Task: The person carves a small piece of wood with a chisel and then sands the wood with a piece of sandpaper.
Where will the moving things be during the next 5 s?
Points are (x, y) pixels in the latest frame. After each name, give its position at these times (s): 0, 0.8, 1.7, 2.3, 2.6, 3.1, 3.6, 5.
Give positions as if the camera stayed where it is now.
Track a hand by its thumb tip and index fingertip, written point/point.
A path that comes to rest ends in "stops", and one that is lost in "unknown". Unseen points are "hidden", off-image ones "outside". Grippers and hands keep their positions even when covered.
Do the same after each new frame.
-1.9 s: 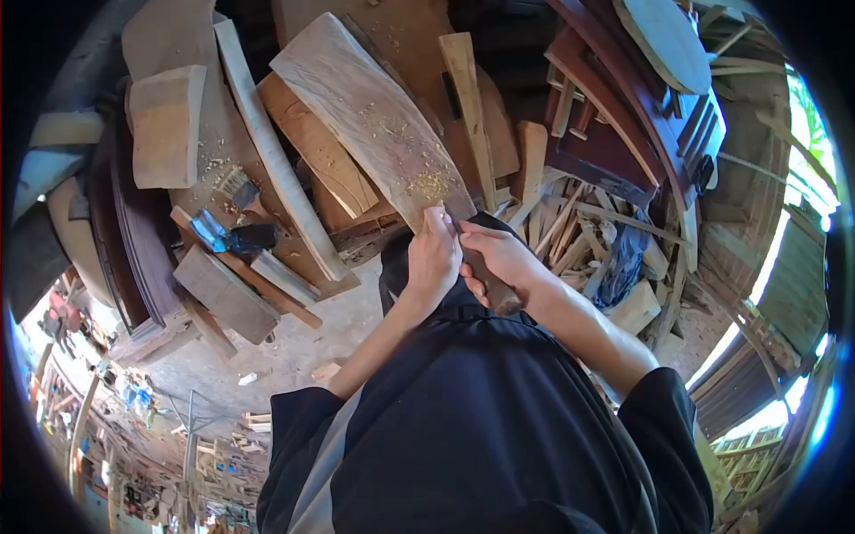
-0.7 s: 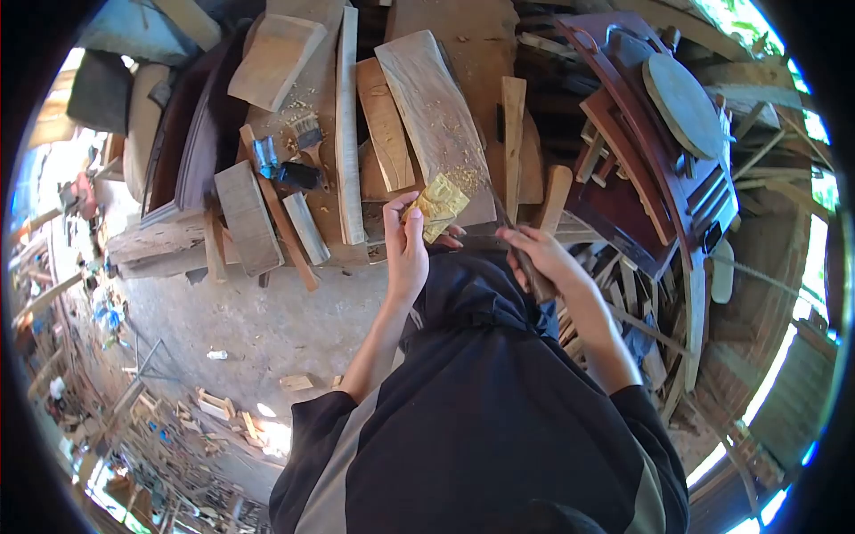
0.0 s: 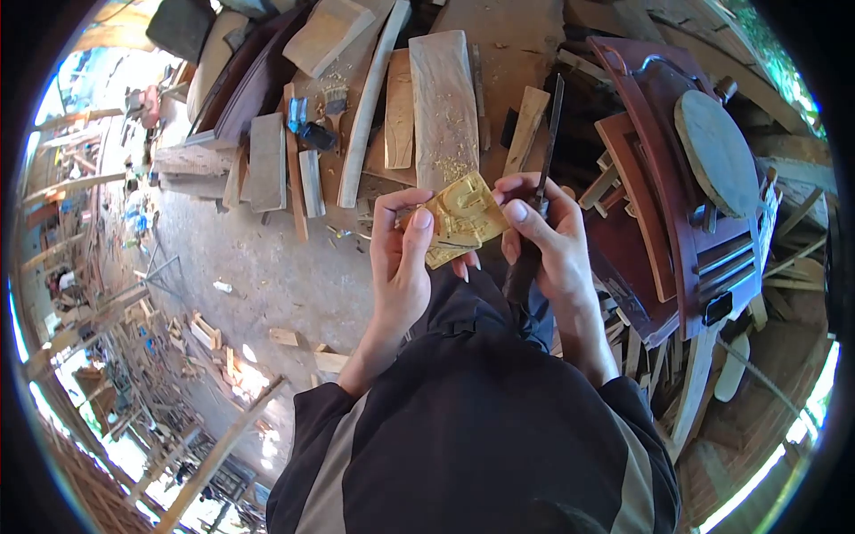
small yellow carved wood block: (458, 218) (441, 241) (411, 232) (442, 223) (436, 202) (445, 180) (450, 177) (431, 200)
wooden-handled metal chisel: (538, 199) (504, 220) (432, 168) (415, 177) stops
dark folded sandpaper: (509, 128) (509, 128) (509, 128) (509, 128) (509, 128) (494, 119) (515, 142) (495, 179)
left hand: (418, 213)/(426, 194) (440, 253)/(416, 212) (401, 244)/(404, 216) (451, 239)/(441, 215) (437, 207)/(430, 201) (451, 183)/(435, 177) (449, 174)/(442, 171) (434, 198)/(433, 187)
right hand: (513, 199)/(504, 189) (486, 203)/(481, 193) (435, 176)/(439, 160) (452, 204)/(451, 205) (491, 131)/(510, 127) (505, 127)/(502, 129) (530, 146)/(535, 152) (491, 179)/(527, 139)

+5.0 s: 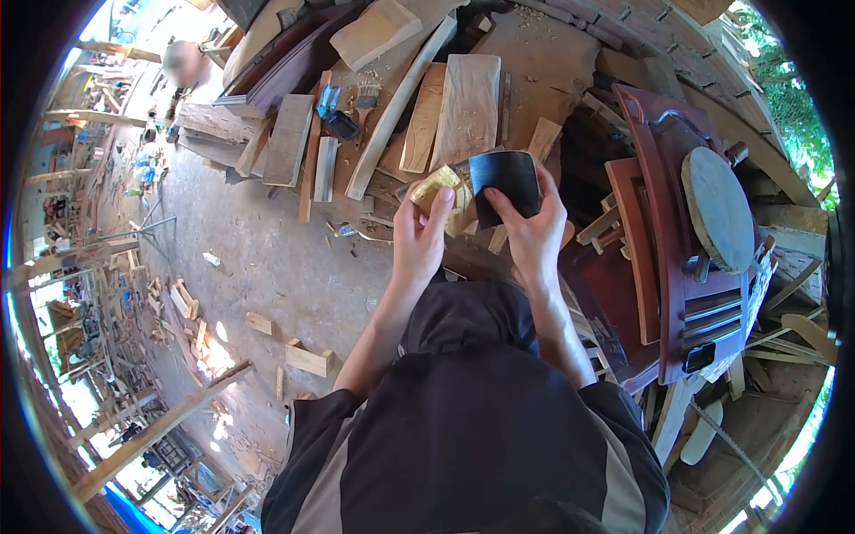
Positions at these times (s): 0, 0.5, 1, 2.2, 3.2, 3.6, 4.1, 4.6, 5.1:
small yellow carved wood block: (441, 195) (408, 197) (378, 176) (413, 167) (438, 177) (439, 170) (437, 151) (451, 152) (442, 142)
dark folded sandpaper: (505, 186) (462, 189) (419, 207) (463, 201) (489, 180) (484, 174) (480, 172) (493, 163) (492, 173)
left hand: (445, 192)/(445, 185) (421, 192)/(417, 188) (386, 166)/(387, 165) (422, 161)/(421, 160) (456, 175)/(445, 166) (452, 169)/(444, 161) (448, 146)/(441, 141) (463, 148)/(459, 146) (448, 132)/(451, 133)
right hand: (501, 184)/(541, 154) (463, 183)/(480, 176) (427, 202)/(440, 194) (471, 208)/(475, 198) (483, 184)/(495, 182) (484, 192)/(490, 174) (483, 188)/(484, 171) (493, 179)/(498, 164) (484, 176)/(492, 174)

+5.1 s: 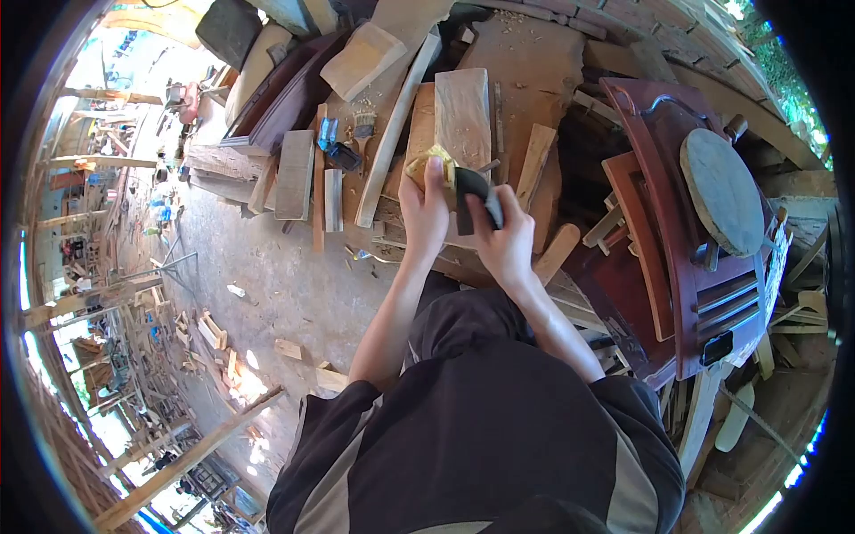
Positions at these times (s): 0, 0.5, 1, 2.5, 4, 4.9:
small yellow carved wood block: (432, 170) (431, 184) (436, 182) (389, 177) (384, 178) (386, 198)
dark folded sandpaper: (476, 199) (590, 177) (491, 184) (436, 197) stops
left hand: (435, 160)/(440, 159) (403, 164)/(417, 162) (443, 175)/(442, 170) (405, 167)/(397, 167) (390, 167)/(390, 164) (408, 190)/(395, 187)
right hand: (475, 198)/(483, 195) (564, 172)/(574, 174) (486, 187)/(500, 186) (440, 200)/(457, 209) (438, 208)/(448, 208) (435, 201)/(449, 206)

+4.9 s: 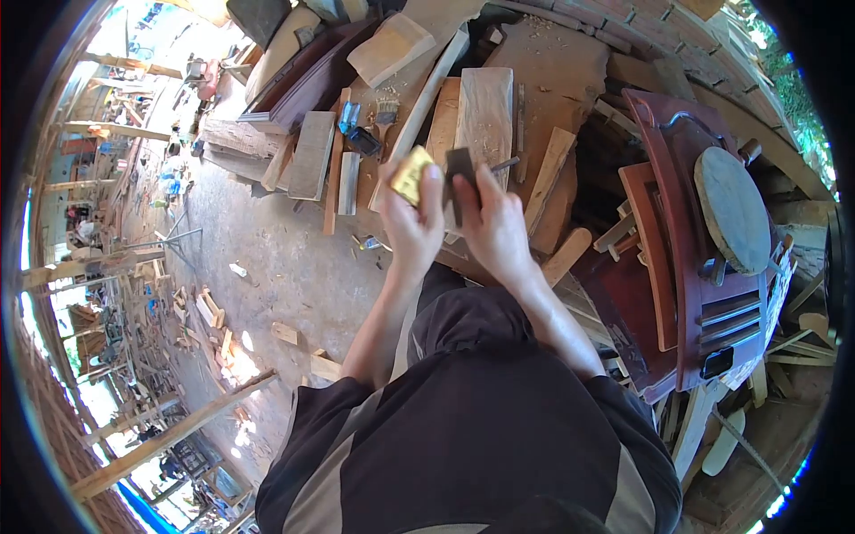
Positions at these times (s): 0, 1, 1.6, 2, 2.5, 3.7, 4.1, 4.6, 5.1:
small yellow carved wood block: (412, 176) (425, 186) (401, 180) (411, 179) (429, 190) (250, 371) (272, 443) (286, 475) (297, 476)
dark folded sandpaper: (461, 182) (463, 180) (460, 210) (502, 177) (484, 167) (262, 353) (252, 423) (274, 455) (273, 458)
left hand: (435, 170)/(421, 166) (438, 182)/(430, 176) (393, 162)/(396, 156) (394, 156)/(399, 149) (443, 187)/(437, 177) (244, 367)/(249, 359) (266, 441)/(267, 435) (278, 476)/(280, 468) (289, 475)/(292, 469)
right hand: (459, 185)/(473, 191) (458, 184)/(469, 194) (461, 206)/(471, 219) (499, 169)/(489, 180) (483, 175)/(501, 191) (259, 352)/(270, 348) (250, 425)/(256, 421) (272, 459)/(276, 450) (274, 460)/(277, 452)

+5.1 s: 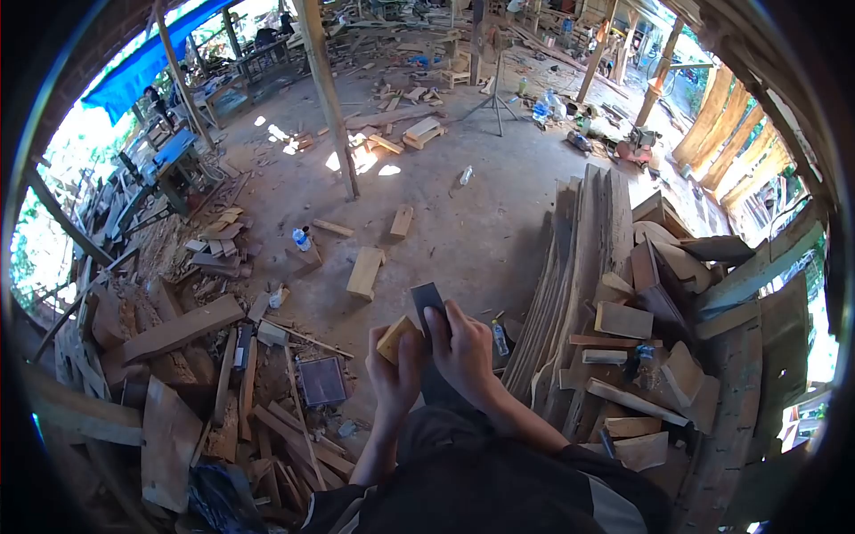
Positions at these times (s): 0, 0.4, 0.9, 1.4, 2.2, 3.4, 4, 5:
small yellow carved wood block: (398, 340) (381, 352) (384, 393) (376, 388) (383, 394) (409, 399) (392, 405) (395, 404)
dark folded sandpaper: (430, 311) (421, 343) (403, 354) (407, 365) (419, 373) (458, 361) (438, 383) (424, 392)
left hand: (404, 333)/(404, 332) (392, 348)/(391, 343) (384, 387)/(377, 379) (376, 379)/(370, 373) (383, 391)/(379, 381) (421, 398)/(377, 392) (403, 404)/(380, 391) (406, 398)/(386, 393)
right hand: (430, 314)/(441, 320) (420, 347)/(428, 350) (404, 358)/(413, 360) (406, 370)/(415, 373) (417, 376)/(427, 382) (454, 361)/(445, 356) (434, 387)/(442, 378) (423, 394)/(434, 387)

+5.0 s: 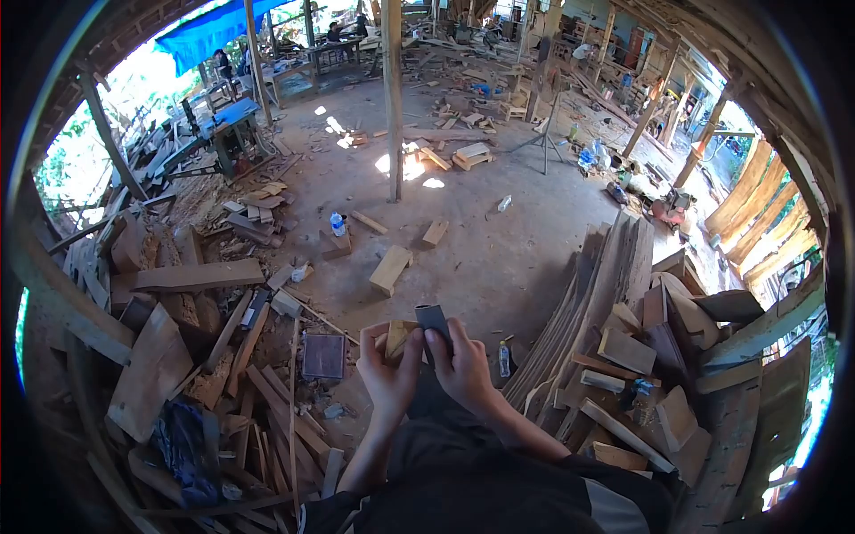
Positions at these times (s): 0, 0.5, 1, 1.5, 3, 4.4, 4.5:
small yellow carved wood block: (402, 339) (414, 347) (399, 330) (413, 339) (400, 337) (399, 337) (377, 332)
dark folded sandpaper: (433, 331) (446, 316) (432, 332) (443, 312) (428, 309) (426, 309) (406, 332)
left hand: (414, 334)/(397, 327) (430, 344)/(412, 334) (422, 329)/(405, 322) (425, 336)/(408, 330) (410, 336)/(393, 330) (412, 333)/(395, 326) (395, 327)/(378, 322)
right hand: (432, 332)/(442, 330) (437, 321)/(446, 319) (429, 335)/(437, 335) (432, 318)/(441, 321) (422, 311)/(429, 310) (420, 308)/(428, 308) (403, 333)/(410, 331)

